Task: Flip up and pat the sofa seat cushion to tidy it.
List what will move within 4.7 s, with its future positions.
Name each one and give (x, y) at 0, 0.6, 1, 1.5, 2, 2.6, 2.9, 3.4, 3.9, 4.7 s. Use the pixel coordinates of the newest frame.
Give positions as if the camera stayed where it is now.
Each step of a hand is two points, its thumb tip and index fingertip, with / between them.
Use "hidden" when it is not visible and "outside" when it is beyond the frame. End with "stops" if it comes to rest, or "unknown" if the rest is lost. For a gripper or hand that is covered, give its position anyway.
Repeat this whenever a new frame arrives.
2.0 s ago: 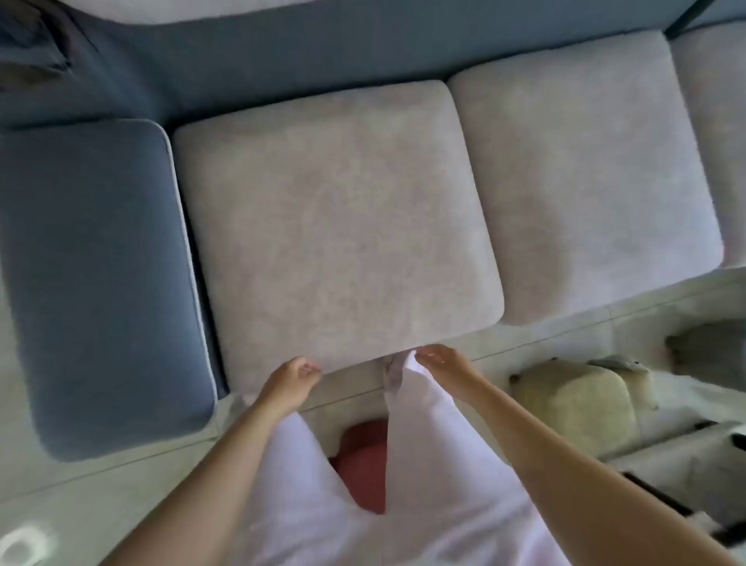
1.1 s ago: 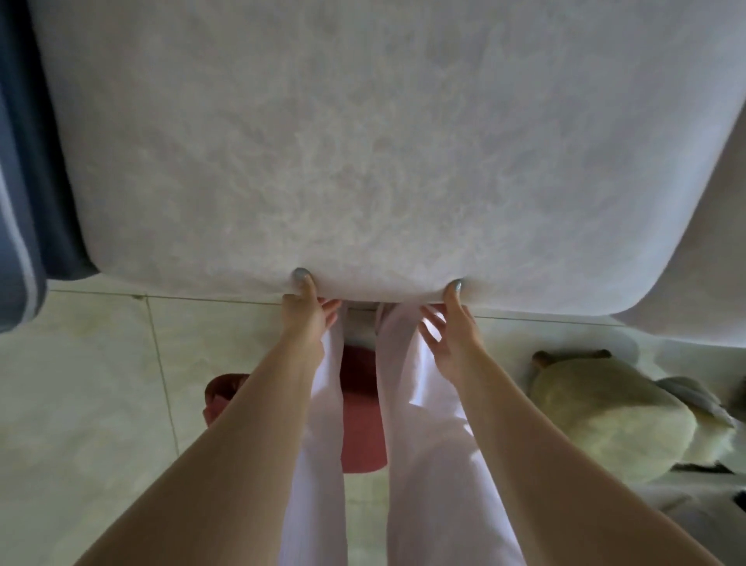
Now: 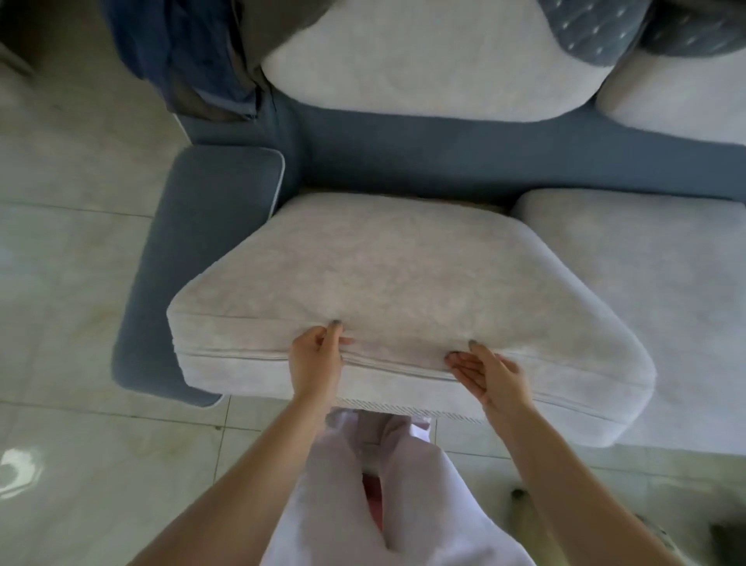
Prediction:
light grey sofa seat cushion: (408, 286) (429, 351) (402, 341) (376, 362) (363, 326) (359, 330) (359, 329) (366, 335) (369, 331) (380, 334)
left hand: (335, 323)/(346, 349) (335, 380)/(350, 408) (333, 372)/(343, 416) (271, 286)/(273, 284) (305, 270)/(302, 264) (304, 269)/(301, 271) (307, 267)/(305, 271) (329, 264)/(330, 267) (347, 263)/(345, 270) (367, 267)/(366, 264)
right hand: (466, 347)/(459, 357) (498, 398)/(491, 418) (477, 382)/(476, 418) (321, 312)/(328, 301) (320, 267)/(317, 265) (310, 258)/(310, 257) (317, 264)/(317, 268) (339, 261)/(340, 261) (368, 253)/(368, 250) (387, 257)/(390, 250)

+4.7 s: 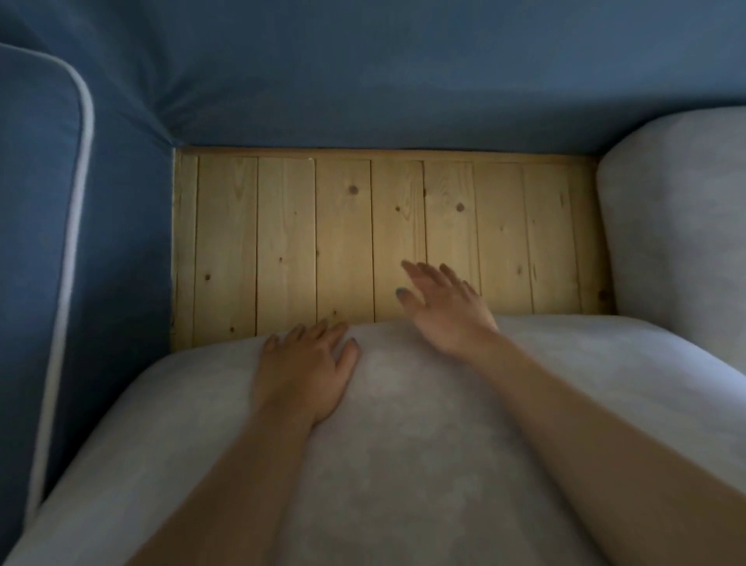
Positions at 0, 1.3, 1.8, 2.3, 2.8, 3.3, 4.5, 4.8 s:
light grey sofa seat cushion: (408, 513) outside outside outside outside outside outside outside
right hand: (395, 304)/(395, 279) (465, 313)/(466, 303) (483, 308)/(487, 299) (506, 313)/(516, 306) (545, 304)/(559, 295) (565, 307)/(595, 309) (611, 335)/(633, 325) (575, 331)/(600, 312)

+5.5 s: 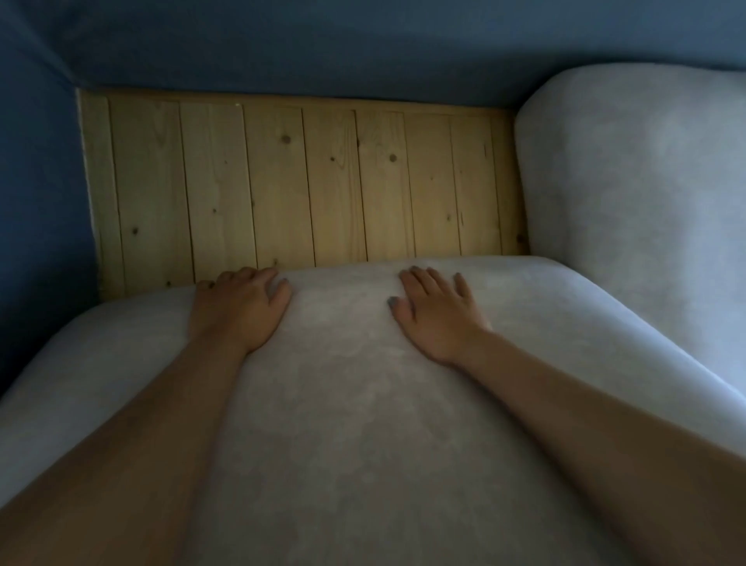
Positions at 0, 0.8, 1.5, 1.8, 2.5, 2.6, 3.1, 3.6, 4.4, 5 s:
light grey sofa seat cushion: (361, 484) (348, 477) (335, 514) (310, 552) outside outside outside outside outside outside
left hand: (283, 278)/(274, 266) (278, 278)/(273, 276) (202, 306)/(192, 281) (163, 353)/(138, 312) (66, 467)/(44, 408) (65, 474)/(43, 414) (39, 524)/(13, 450) outside outside (61, 480)/outside
right hand: (393, 297)/(401, 270) (344, 281)/(356, 256) (282, 301)/(298, 277) (239, 314)/(256, 282) (121, 334)/(134, 283) (111, 354)/(130, 314) (61, 371)/(74, 336) outside/(32, 366) (14, 415)/(11, 361) (107, 392)/(130, 328)

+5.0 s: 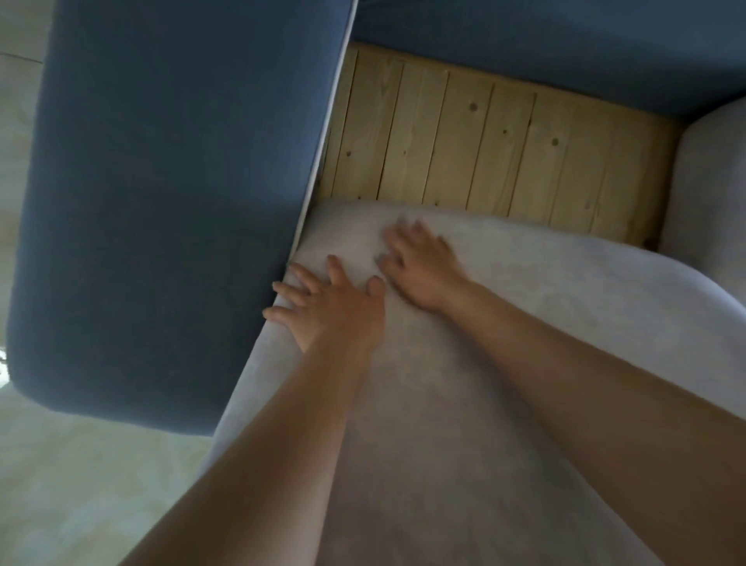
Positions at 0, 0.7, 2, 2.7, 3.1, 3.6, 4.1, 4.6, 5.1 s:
light grey sofa seat cushion: (478, 426) (493, 421) (504, 414) (505, 415) stops
left hand: (369, 275)/(326, 252) (389, 267)/(331, 248) (410, 259)/(332, 242) stops
right hand: (387, 239)/(393, 209) (439, 249)/(441, 222) (525, 275)/(528, 252) (590, 240)/(602, 210) (573, 283)/(576, 262) (604, 291)/(613, 267) (630, 288)/(642, 263) (657, 288)/(673, 265) (682, 298)/(700, 279)

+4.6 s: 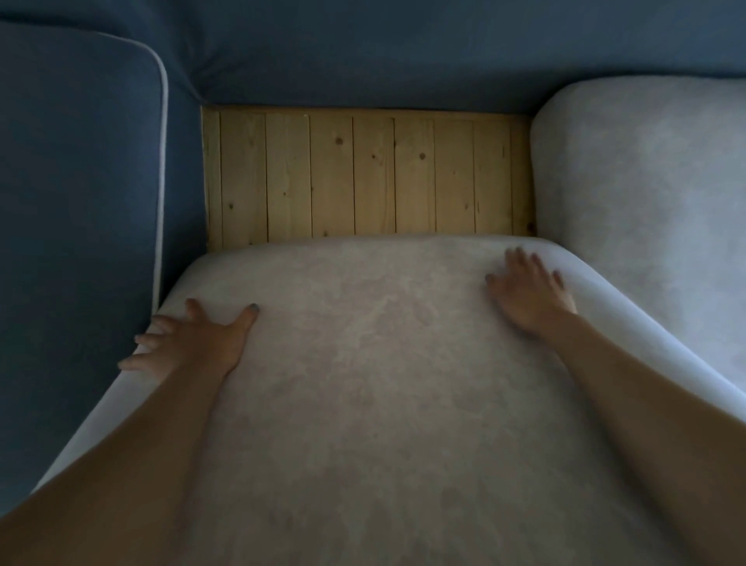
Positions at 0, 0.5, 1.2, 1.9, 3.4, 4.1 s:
light grey sofa seat cushion: (385, 426) (387, 429) (383, 429) (391, 432) (374, 450) (349, 454)
left hand: (255, 302)/(184, 300) (253, 303)/(183, 301) (254, 302)/(184, 302) (254, 304)/(185, 301) (219, 319)/(185, 306) (209, 327)/(184, 308)
right hand: (490, 276)/(507, 252) (513, 281)/(533, 259) (537, 259)/(573, 250) (569, 280)/(615, 291) (436, 300)/(457, 268) (354, 327)/(379, 293)

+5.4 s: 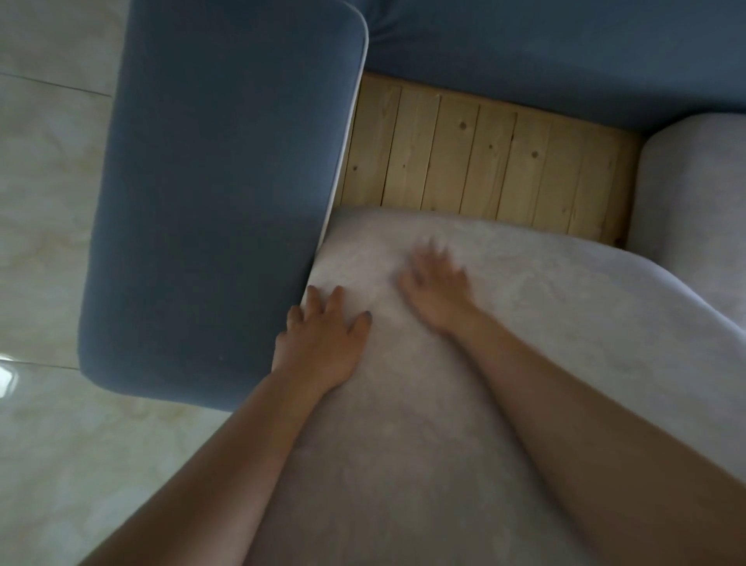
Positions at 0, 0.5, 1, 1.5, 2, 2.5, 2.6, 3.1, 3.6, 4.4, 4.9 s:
light grey sofa seat cushion: (478, 408) (471, 408) (466, 406) (469, 417) (480, 426) (500, 433) (496, 432) (500, 423) (507, 418) (516, 405) (512, 416)
left hand: (365, 312)/(338, 284) (363, 314)/(333, 285) (361, 334)/(333, 296) (359, 340)/(320, 303) (361, 345)/(325, 308) (385, 327)/(333, 303) (386, 321)/(331, 300) (395, 322)/(334, 300) (422, 316)/(335, 295) (414, 315)/(335, 293) (412, 320)/(333, 300)
right hand: (400, 266)/(418, 237) (364, 250)/(370, 229) (336, 251)/(340, 227) (323, 277)/(303, 267) (361, 313)/(348, 285) (403, 312)/(405, 276) (402, 307)/(401, 277) (432, 328)/(435, 294) (485, 265)/(498, 233) (508, 312)/(509, 282) (535, 352)/(535, 317)

